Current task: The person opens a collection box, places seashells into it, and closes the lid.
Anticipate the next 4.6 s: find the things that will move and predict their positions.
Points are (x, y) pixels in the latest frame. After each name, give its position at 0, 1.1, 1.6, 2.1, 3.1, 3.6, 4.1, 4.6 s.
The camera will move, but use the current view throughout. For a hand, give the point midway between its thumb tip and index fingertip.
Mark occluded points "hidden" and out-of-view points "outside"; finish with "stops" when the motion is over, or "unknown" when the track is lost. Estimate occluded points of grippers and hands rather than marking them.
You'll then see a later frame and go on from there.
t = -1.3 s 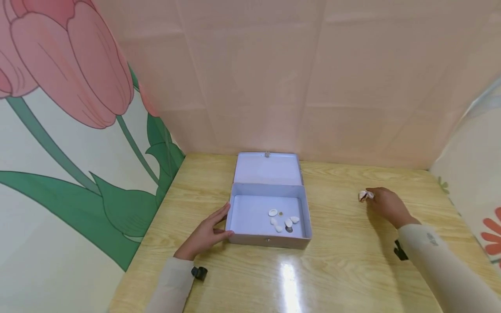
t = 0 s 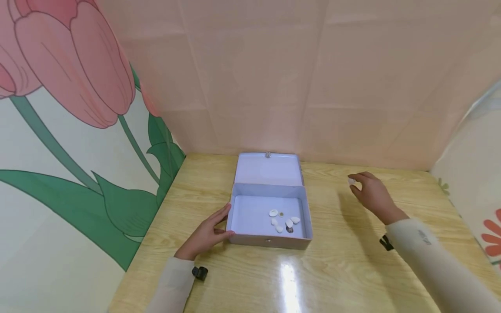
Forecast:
small white seashell: (352, 181) (295, 197) (289, 212) stops
right hand: (359, 182) (303, 199) (300, 203) (313, 195) (362, 189) (370, 196) (372, 197) (372, 200)

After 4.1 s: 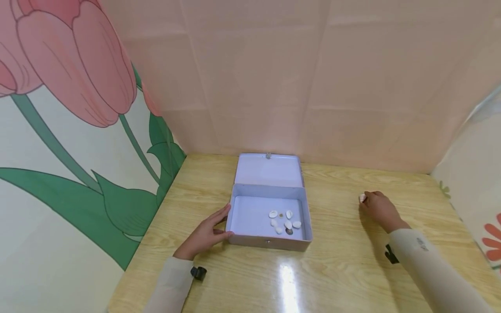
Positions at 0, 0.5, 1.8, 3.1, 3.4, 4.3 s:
brown and cream conch shell: (362, 198) (364, 198) (349, 190) (286, 202) (287, 207) (279, 214)
right hand: (372, 199) (372, 203) (356, 190) (294, 204) (294, 209) (298, 204)

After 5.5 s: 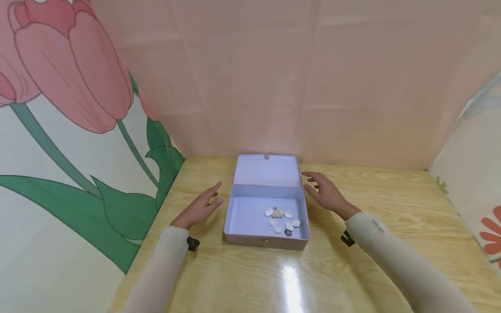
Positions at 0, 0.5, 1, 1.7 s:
left hand: (232, 190) (238, 178) (244, 172) (244, 173)

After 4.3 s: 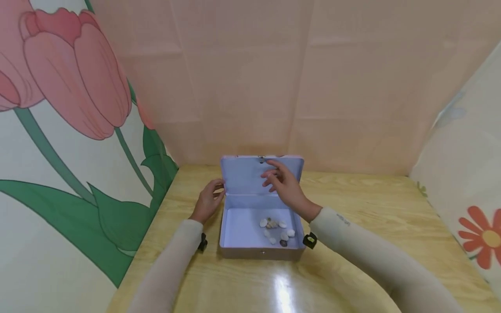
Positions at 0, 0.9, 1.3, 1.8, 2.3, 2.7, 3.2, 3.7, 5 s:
pink hinged tin box: (262, 217) (262, 217) (263, 217) (263, 217) (265, 221) (265, 228) (266, 228) (267, 226) (270, 217)
left hand: (234, 187) (232, 188) (226, 175) (234, 169) (234, 179) (233, 196) (231, 212) (231, 224) (241, 229)
right hand: (276, 167) (271, 172) (272, 176) (272, 178) (274, 191) (275, 211) (276, 229) (276, 240) (280, 244)

